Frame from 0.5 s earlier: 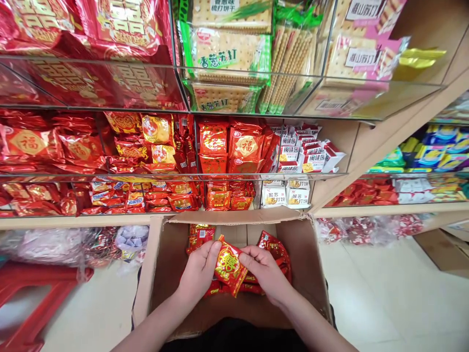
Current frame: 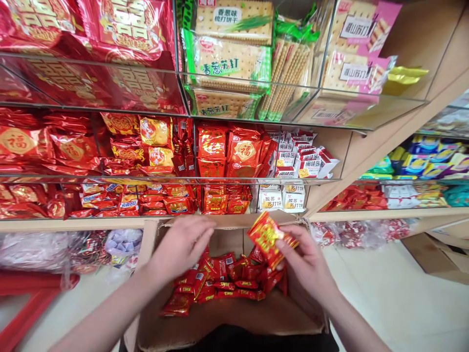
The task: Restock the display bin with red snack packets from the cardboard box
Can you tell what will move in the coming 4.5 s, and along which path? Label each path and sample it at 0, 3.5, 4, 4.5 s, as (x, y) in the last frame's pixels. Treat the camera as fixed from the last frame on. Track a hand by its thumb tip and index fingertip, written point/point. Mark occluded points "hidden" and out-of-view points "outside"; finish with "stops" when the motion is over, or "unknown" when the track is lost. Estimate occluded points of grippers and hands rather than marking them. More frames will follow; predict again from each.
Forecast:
left hand: (211, 233)/(217, 228) (189, 208)/(190, 210) (221, 261)/(223, 246) (230, 268)/(238, 262)
right hand: (281, 244)/(280, 231) (239, 297)/(233, 280) (246, 250)/(247, 261) (254, 265)/(248, 254)

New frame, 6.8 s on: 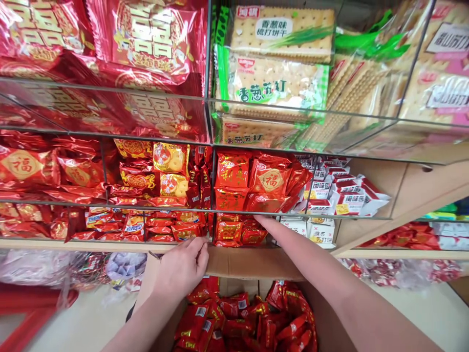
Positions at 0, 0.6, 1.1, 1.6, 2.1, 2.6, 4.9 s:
red snack packet: hidden hidden hidden (276, 340) (273, 319) (285, 306) hidden
left hand: (204, 247)/(206, 246) (206, 248)/(206, 248) (215, 306)/(232, 293) (268, 318)/(266, 312) (272, 328)/(265, 323) (272, 323)/(266, 309) (204, 247)/(204, 245)
right hand: (251, 208)/(251, 202) (270, 256)/(265, 256) outside/(253, 349) (288, 321)/(273, 334) (287, 347)/(285, 313) (307, 318)/(301, 297) (252, 220)/(250, 213)

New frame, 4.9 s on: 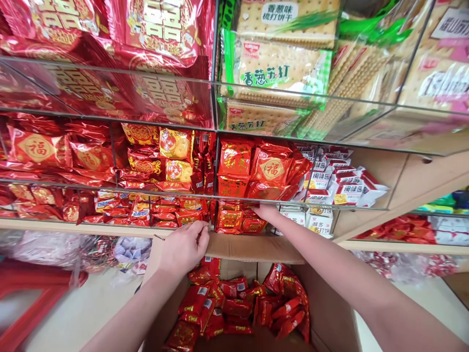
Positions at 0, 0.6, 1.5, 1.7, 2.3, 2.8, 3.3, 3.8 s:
red snack packet: hidden hidden (274, 291) (271, 307) (290, 299) (258, 222) hidden hidden
left hand: (205, 229)/(205, 228) (206, 229)/(204, 230) (243, 277)/(246, 257) (266, 292)/(256, 262) (271, 307)/(265, 282) (221, 227)/(221, 220) (202, 225)/(203, 227) (201, 226)/(202, 231)
right hand: (251, 209)/(250, 203) (263, 312)/(255, 282) (292, 298)/(298, 308) (292, 320)/(297, 333) (299, 319)/(292, 303) (257, 225)/(262, 216) (241, 196)/(243, 192) (232, 207)/(236, 199)

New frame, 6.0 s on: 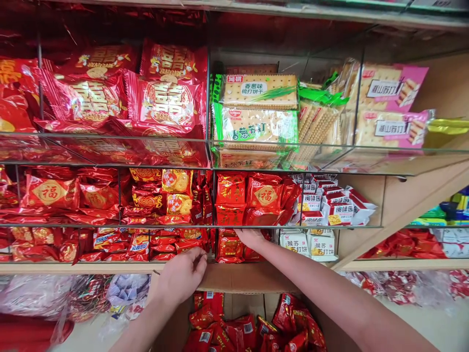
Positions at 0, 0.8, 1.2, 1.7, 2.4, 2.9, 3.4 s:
red snack packet: hidden hidden outside outside (243, 242) hidden hidden
left hand: (203, 256)/(204, 260) (204, 256)/(205, 256) (250, 330)/(249, 298) (278, 350)/(275, 332) (240, 237)/(242, 234) (229, 222)/(231, 220) (223, 214)/(225, 213)
right hand: (233, 226)/(233, 221) (286, 345)/(275, 348) (295, 336)/(302, 351) (294, 345)/(291, 330) (298, 278)/(293, 276) (299, 288)/(291, 286) (295, 290)/(290, 287)

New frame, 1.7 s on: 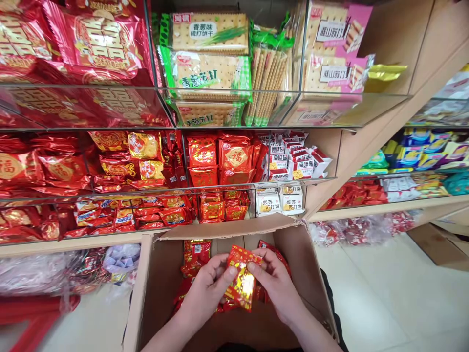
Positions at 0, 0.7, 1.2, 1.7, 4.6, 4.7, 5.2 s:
red snack packet: (242, 277) (218, 205) hidden hidden hidden hidden hidden
red snack packet: hidden hidden hidden hidden (234, 276) (238, 279) (260, 227)
left hand: (238, 267)/(239, 259) (215, 200)/(217, 198) (205, 189)/(207, 188) (200, 183)/(203, 183) (231, 262)/(233, 263) (235, 268)/(237, 267) (188, 220)/(189, 216)
right hand: (251, 263)/(252, 257) (259, 221)/(256, 222) (259, 228)/(255, 228) (257, 231)/(253, 230) (242, 277)/(239, 271) (242, 284)/(238, 270) (266, 222)/(262, 215)

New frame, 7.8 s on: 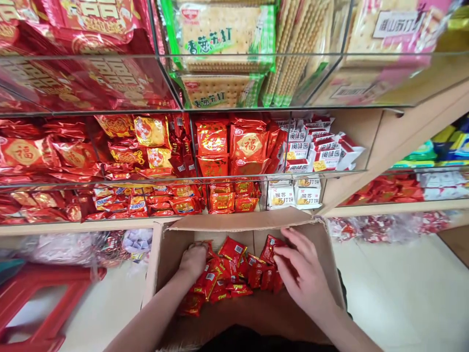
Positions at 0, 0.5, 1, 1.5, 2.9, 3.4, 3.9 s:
red snack packet: hidden (238, 272) (252, 241) (224, 202) hidden hidden hidden
red snack packet: (232, 250) (232, 250) (232, 250) (232, 250) (234, 249) (248, 268) (262, 273)
left hand: (203, 254)/(209, 250) (229, 265)/(224, 265) (216, 244)/(217, 235) (193, 210)/(193, 213) (230, 254)/(231, 239) (249, 254)/(245, 255) (255, 255)/(249, 260)
right hand: (280, 261)/(273, 254) (246, 275)/(244, 255) (261, 244)/(259, 233) (232, 204)/(232, 197) (259, 282)/(253, 284) (255, 280)/(250, 257) (269, 276)/(265, 265)

